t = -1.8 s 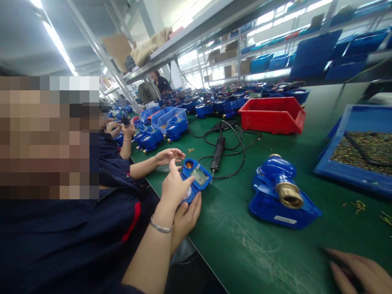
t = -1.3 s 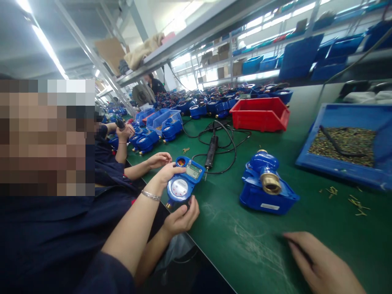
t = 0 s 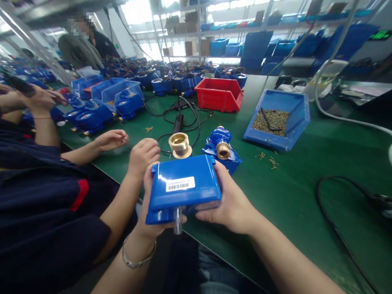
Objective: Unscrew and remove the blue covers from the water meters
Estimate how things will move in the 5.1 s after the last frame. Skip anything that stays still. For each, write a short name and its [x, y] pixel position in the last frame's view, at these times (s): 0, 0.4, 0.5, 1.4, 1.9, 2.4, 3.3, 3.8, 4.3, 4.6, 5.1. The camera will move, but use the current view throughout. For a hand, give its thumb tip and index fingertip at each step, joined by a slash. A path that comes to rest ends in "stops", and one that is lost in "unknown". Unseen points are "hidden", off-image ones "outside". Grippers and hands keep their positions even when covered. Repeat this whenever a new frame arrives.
blue water meter with brass fittings: [183, 184] [192, 178] [193, 178] [196, 174] [276, 251] [321, 251] [325, 247] [322, 246] [330, 240] [308, 236] [313, 243]
blue meter cover with clear window: [183, 212] [192, 187] [192, 174] [195, 166] [265, 215] [311, 216] [311, 217] [313, 214] [337, 279] [313, 274] hidden
left hand: [186, 210]/[157, 161] [190, 199]/[167, 159] [191, 185]/[172, 155] [195, 176]/[176, 151] [268, 241]/[249, 206] [314, 231]/[291, 209] [318, 232]/[284, 200] [320, 233]/[299, 209] [296, 238]/[307, 204] [278, 219]/[265, 198] [294, 221]/[298, 234]
right hand: [193, 212]/[204, 157] [199, 207]/[206, 162] [196, 195]/[203, 159] [197, 191]/[201, 157] [285, 253]/[264, 216] [334, 248]/[305, 219] [335, 247]/[311, 204] [347, 249]/[315, 204] unknown

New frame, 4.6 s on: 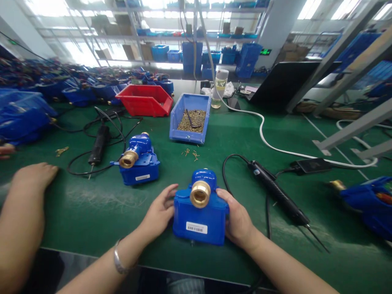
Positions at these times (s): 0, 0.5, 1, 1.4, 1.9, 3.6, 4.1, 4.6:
blue water meter with brass fittings: [200, 208] [199, 213] [203, 220] [204, 216] [202, 216] [198, 197] stops
black electric screwdriver: [279, 194] [279, 194] [279, 194] [279, 194] [279, 194] hidden hidden [247, 143]
left hand: [183, 203]/[181, 188] [183, 201]/[194, 210] [195, 221]/[200, 211] [193, 218]/[199, 213] [196, 217]/[196, 218] [191, 194]/[194, 198] [190, 191]/[199, 193] [189, 191]/[198, 192]
right hand: [221, 211]/[223, 195] [236, 209]/[219, 202] [206, 232]/[205, 233] [203, 223]/[202, 223] [198, 221]/[199, 224] unknown

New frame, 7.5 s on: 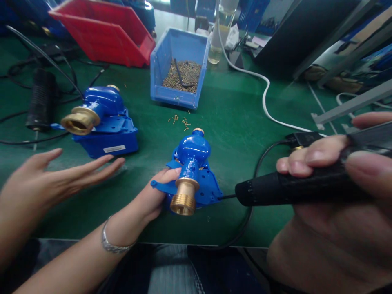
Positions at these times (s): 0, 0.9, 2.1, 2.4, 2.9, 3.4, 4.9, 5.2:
black electric screwdriver: [325, 176] [310, 169] [347, 187] [248, 192] [276, 182] hidden [302, 113] [255, 66]
left hand: [103, 144]/[135, 156] [178, 161]/[189, 162] [192, 165]/[201, 166] [188, 170]/[198, 173] [189, 173]/[193, 170] [188, 173]/[192, 167] [185, 182]/[191, 167] [186, 180]/[189, 168]
right hand: [366, 162]/[360, 119] [273, 164]/[289, 144] [270, 239]/[260, 167] [219, 231]/[199, 194] [251, 217]/[234, 182] unknown

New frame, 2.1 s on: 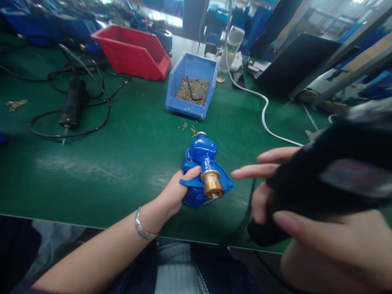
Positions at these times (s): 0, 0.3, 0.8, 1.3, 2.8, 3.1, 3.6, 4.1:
black electric screwdriver: [318, 180] [250, 187] [274, 181] hidden [299, 130] [276, 99] [247, 108] [310, 79]
left hand: [202, 165]/[208, 168] [199, 168]/[205, 173] [199, 172]/[201, 171] [198, 171]/[200, 168] [197, 177]/[199, 168] stops
right hand: [265, 204]/[259, 158] [226, 214]/[212, 183] [252, 204]/[239, 175] unknown

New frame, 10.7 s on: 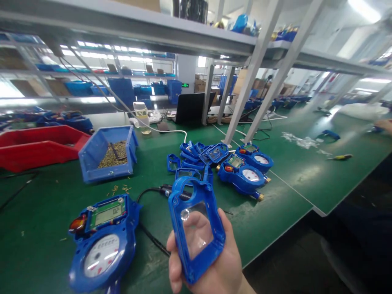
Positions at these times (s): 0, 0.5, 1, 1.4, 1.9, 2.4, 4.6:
blue meter cover with clear window: [196, 229] [178, 228] [151, 235] [149, 198] [87, 212] [95, 212] [125, 180]
right hand: [218, 206]/[192, 222] [200, 213]/[172, 223] [174, 224]/[153, 227] [160, 200]/[151, 187] [88, 225]/[69, 193] [103, 220]/[83, 193] [125, 197]/[125, 180]

